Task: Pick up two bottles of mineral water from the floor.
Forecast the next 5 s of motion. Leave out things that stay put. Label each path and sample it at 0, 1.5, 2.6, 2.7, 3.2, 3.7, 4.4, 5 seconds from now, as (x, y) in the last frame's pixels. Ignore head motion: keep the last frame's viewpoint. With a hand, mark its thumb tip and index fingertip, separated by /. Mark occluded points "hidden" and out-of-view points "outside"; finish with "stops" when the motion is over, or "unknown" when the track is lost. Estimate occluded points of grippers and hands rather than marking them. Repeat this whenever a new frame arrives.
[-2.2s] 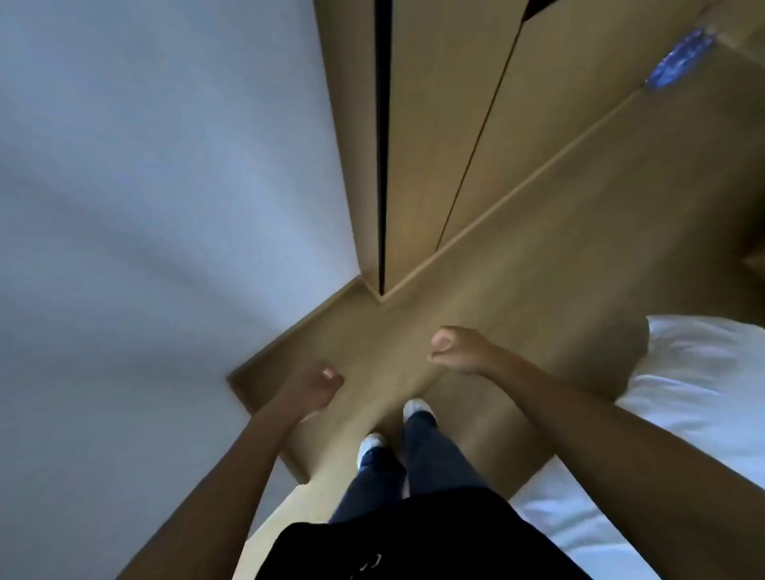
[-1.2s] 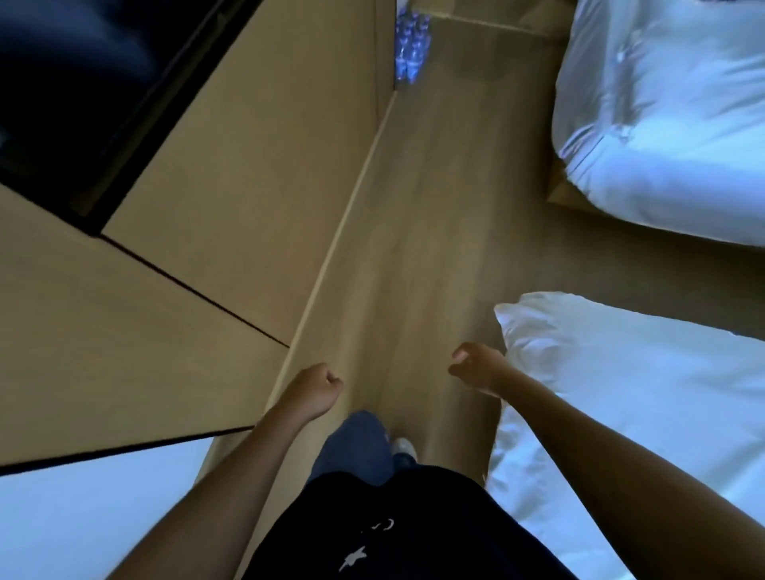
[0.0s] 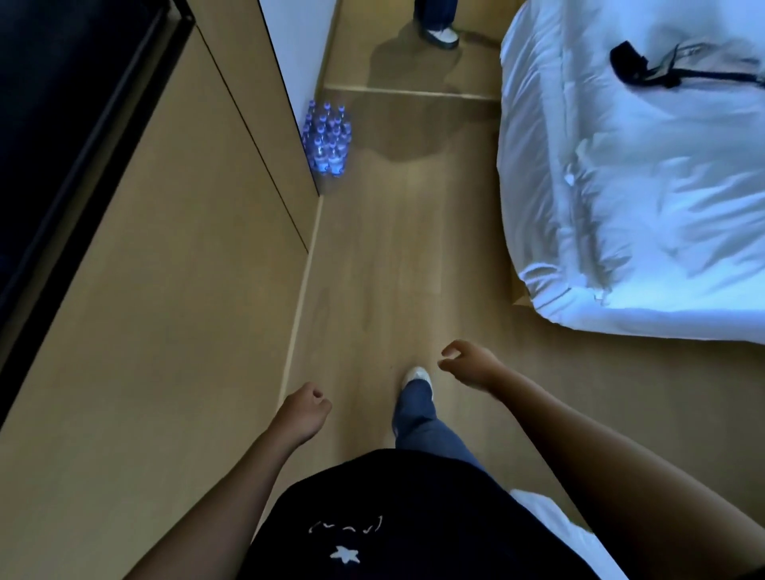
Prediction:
left hand: (326, 399)/(323, 398) (376, 74)/(374, 80) (365, 23)/(366, 29) (355, 25)/(356, 31) (339, 58)/(339, 67) (340, 108)/(338, 112) (341, 148)/(329, 150) (343, 149)/(330, 149)
right hand: (441, 361)/(444, 354) (434, 46)/(434, 53) outside outside (360, 36)/(357, 42) (355, 91)/(347, 92) (340, 142)/(333, 137) (342, 145)/(336, 138)

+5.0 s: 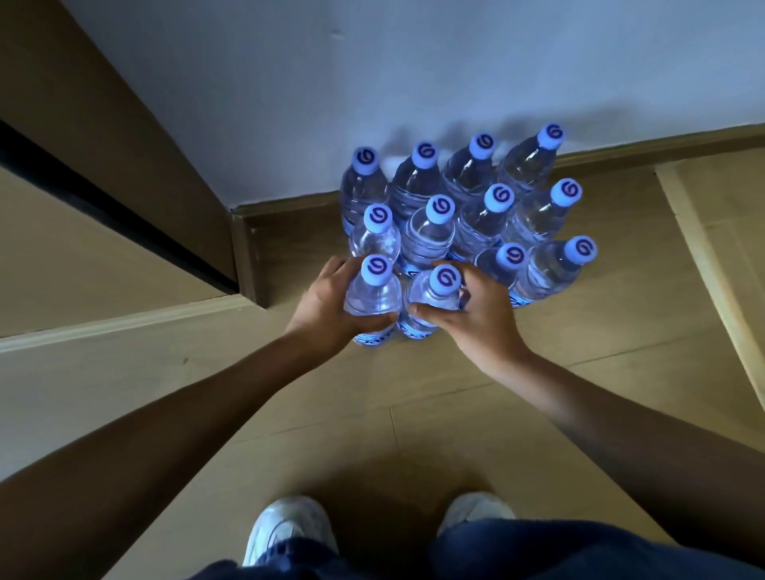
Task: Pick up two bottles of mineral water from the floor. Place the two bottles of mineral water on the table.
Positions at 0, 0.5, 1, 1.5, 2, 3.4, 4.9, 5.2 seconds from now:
mineral water bottle with blue cap: (374, 299) (373, 227) hidden hidden hidden hidden hidden hidden
mineral water bottle with blue cap: (430, 300) (460, 233) hidden hidden hidden hidden hidden hidden
left hand: (397, 316)/(380, 265) (403, 234)/(379, 159) unknown
right hand: (409, 306)/(427, 272) (455, 194)/(476, 191) unknown

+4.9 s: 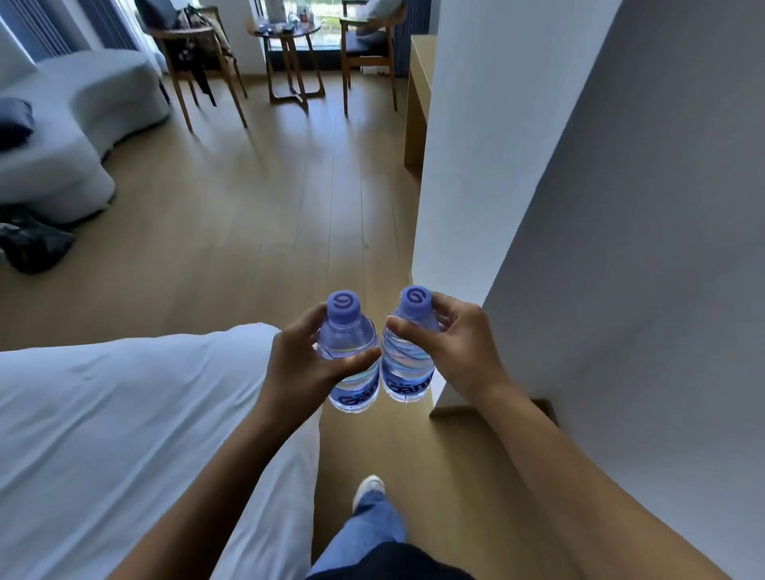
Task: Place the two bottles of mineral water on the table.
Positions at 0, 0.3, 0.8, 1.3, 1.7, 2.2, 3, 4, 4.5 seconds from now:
mineral water bottle with blue cap: (349, 352) (329, 211) (328, 94) (333, 43) outside outside outside (472, 6) (471, 3)
mineral water bottle with blue cap: (410, 344) (374, 202) (359, 84) (355, 34) outside outside outside outside outside
left hand: (380, 352)/(359, 312) (352, 211)/(335, 186) (342, 95)/(332, 80) (344, 47)/(338, 31) outside outside outside (474, 10)/(477, 1) (472, 6)/outside
right hand: (392, 322)/(399, 307) (362, 186)/(368, 179) (350, 72)/(353, 71) (351, 24)/(354, 31) outside outside outside (485, 3)/(488, 1) outside

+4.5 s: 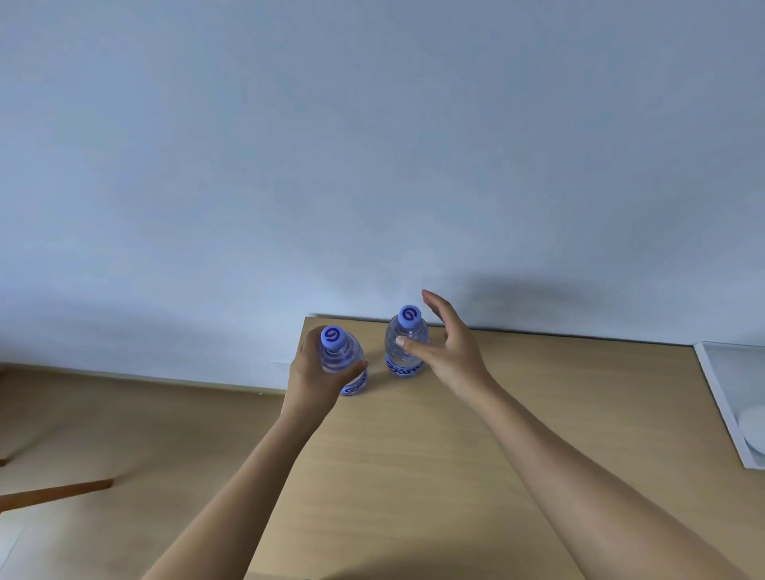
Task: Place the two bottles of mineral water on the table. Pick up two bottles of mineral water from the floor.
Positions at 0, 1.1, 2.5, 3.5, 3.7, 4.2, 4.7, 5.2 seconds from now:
mineral water bottle with blue cap: (406, 343) (624, 526) hidden hidden hidden hidden hidden hidden
left hand: (364, 363)/(340, 334) outside unknown
right hand: (399, 339)/(419, 293) outside unknown

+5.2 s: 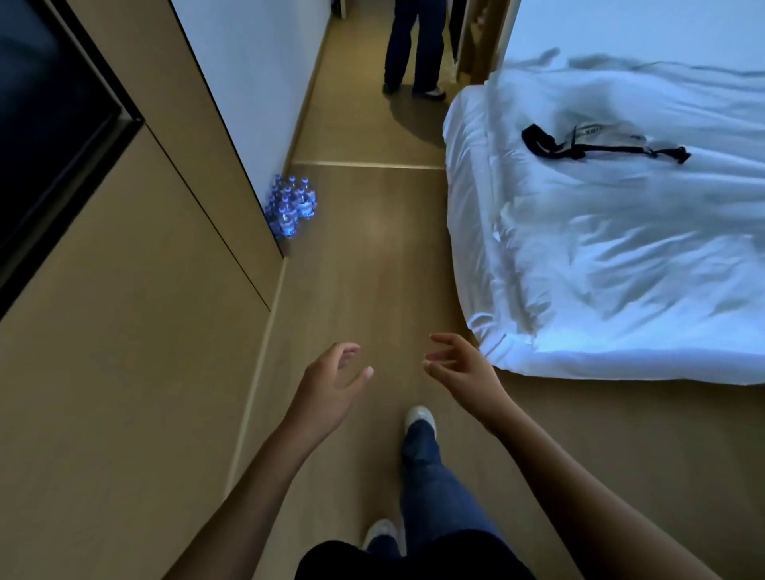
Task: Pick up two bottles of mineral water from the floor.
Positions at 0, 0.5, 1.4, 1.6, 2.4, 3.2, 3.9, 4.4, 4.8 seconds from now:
mineral water bottle with blue cap: hidden hidden (306, 201) (306, 201) (306, 201) (306, 201) (306, 200) (308, 199) (291, 175)
mineral water bottle with blue cap: hidden (310, 193) (310, 193) (310, 193) (310, 193) (310, 193) (310, 192) (311, 191) (298, 168)
left hand: (369, 366)/(361, 347) (375, 171)/(366, 164) (314, 68)/(308, 66) (307, 60)/(301, 59) (288, 72)/(281, 77) (304, 151)/(297, 155) (312, 192)/(297, 195) (314, 193)/(304, 191) (296, 167)/(285, 168)
right hand: (425, 361)/(429, 338) (411, 158)/(413, 149) (336, 57)/(336, 55) (329, 51)/(328, 50) (301, 62)/(296, 65) (310, 139)/(306, 140) (312, 189)/(303, 184) (311, 190)/(304, 184) (299, 166)/(293, 160)

